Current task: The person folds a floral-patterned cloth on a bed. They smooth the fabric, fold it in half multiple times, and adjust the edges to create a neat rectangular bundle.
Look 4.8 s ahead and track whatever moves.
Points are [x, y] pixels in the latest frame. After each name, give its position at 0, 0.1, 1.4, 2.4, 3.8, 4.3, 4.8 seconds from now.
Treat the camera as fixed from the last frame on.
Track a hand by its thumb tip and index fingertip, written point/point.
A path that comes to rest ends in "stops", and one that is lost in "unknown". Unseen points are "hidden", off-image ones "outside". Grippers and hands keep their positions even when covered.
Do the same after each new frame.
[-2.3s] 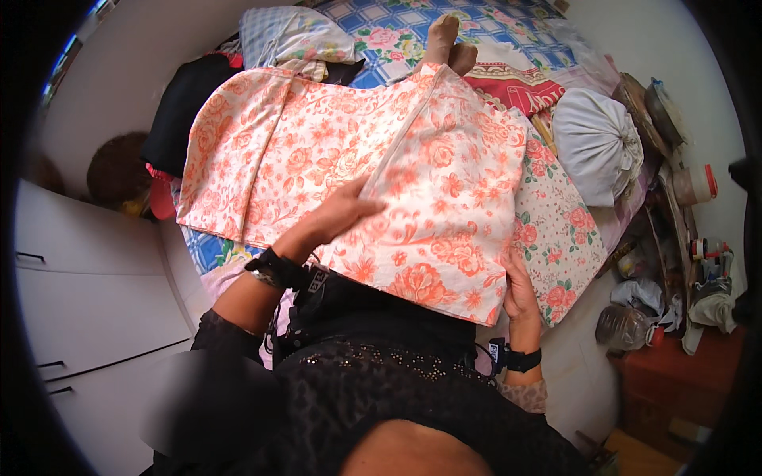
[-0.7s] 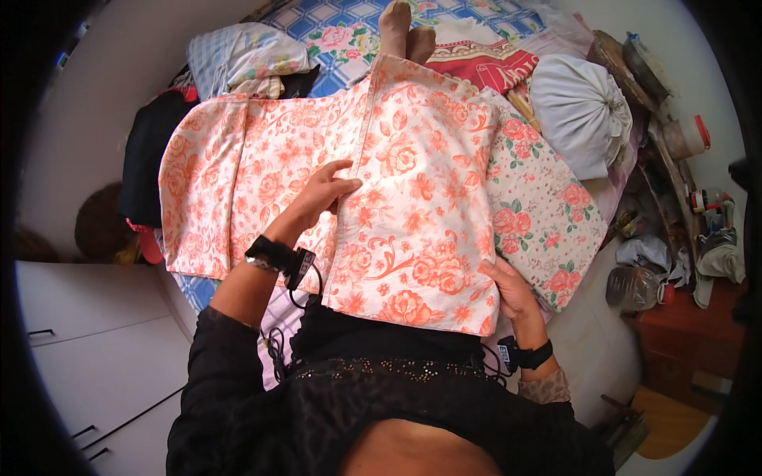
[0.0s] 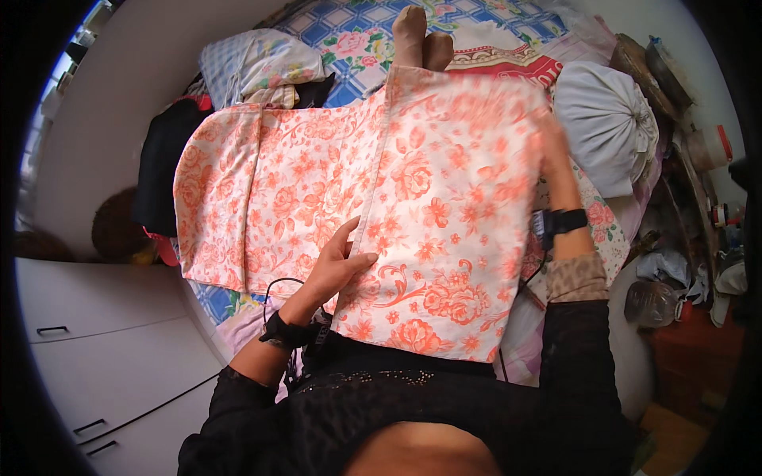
orange floral cloth: [363, 205] [367, 204] [366, 218] [329, 229] [343, 235] [351, 215] [367, 209]
left hand: [372, 255]/[360, 222] [373, 255]/[361, 222] [383, 259]/[385, 223] [460, 301]/[457, 250] [472, 334]/[499, 305] [454, 323]/[472, 290] [462, 322]/[489, 293]
right hand: [529, 117]/[519, 110] [540, 107]/[530, 101] [496, 290]/[483, 285] [511, 255]/[477, 251] [531, 304]/[518, 288] [540, 213]/[504, 214] [545, 136]/[536, 125]

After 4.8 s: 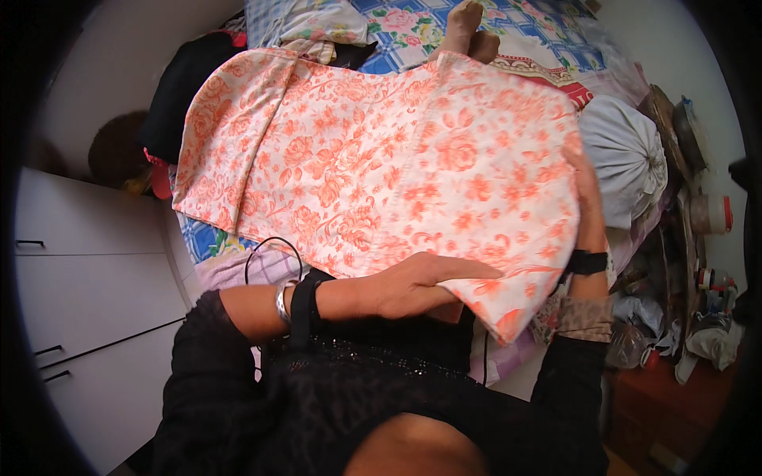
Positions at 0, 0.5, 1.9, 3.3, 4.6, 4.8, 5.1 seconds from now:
orange floral cloth: [387, 173] [449, 190] [354, 173] [356, 171] [353, 207] stops
left hand: [471, 296]/[500, 274] [607, 359]/[638, 340] [351, 221]/[364, 222] [395, 108]/[403, 107] [316, 257]/[320, 244] [361, 288]/[368, 278] [389, 296]/[392, 287]
right hand: [565, 152]/[558, 141] [686, 196]/[684, 187] [511, 257]/[501, 252] [506, 296]/[497, 284] [514, 322]/[521, 310] [465, 323]/[471, 312] [432, 312]/[435, 300]

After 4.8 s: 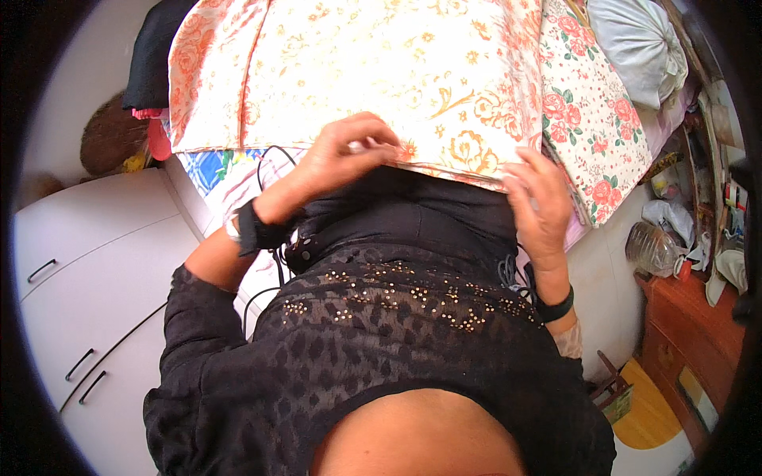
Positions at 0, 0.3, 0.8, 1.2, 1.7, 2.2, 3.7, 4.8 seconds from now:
left hand: [386, 155]/[392, 142] [419, 162]/[421, 151] [429, 161]/[428, 144] [442, 164]/[441, 155] [443, 167]/[444, 158] [455, 168]/[457, 158] [445, 161]/[448, 156] [446, 169]/[440, 155]
right hand: [510, 182]/[515, 168] [471, 172]/[473, 156] [477, 161]/[480, 149] [475, 165]/[478, 155] [473, 171]/[475, 159] [471, 170]/[474, 158] [476, 167]/[472, 156] [476, 158]/[478, 150]

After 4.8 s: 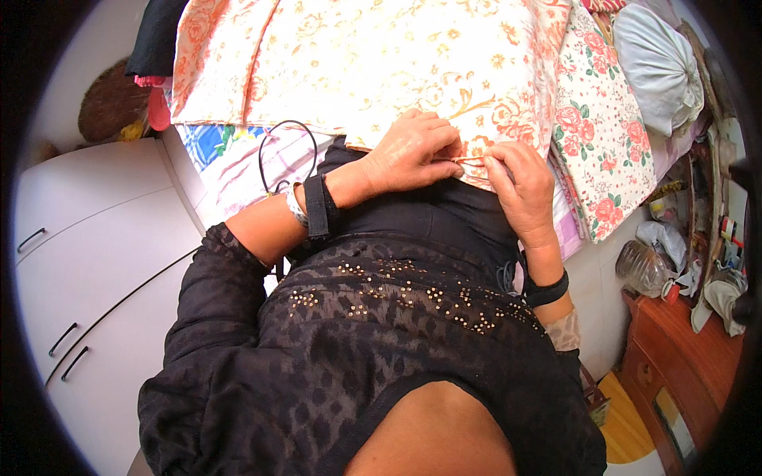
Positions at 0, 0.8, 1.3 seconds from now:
left hand: [457, 169]/[453, 155] [439, 162]/[442, 155] [439, 169]/[449, 161]
right hand: [490, 162]/[493, 155] [504, 175]/[505, 164] [501, 189]/[504, 178]

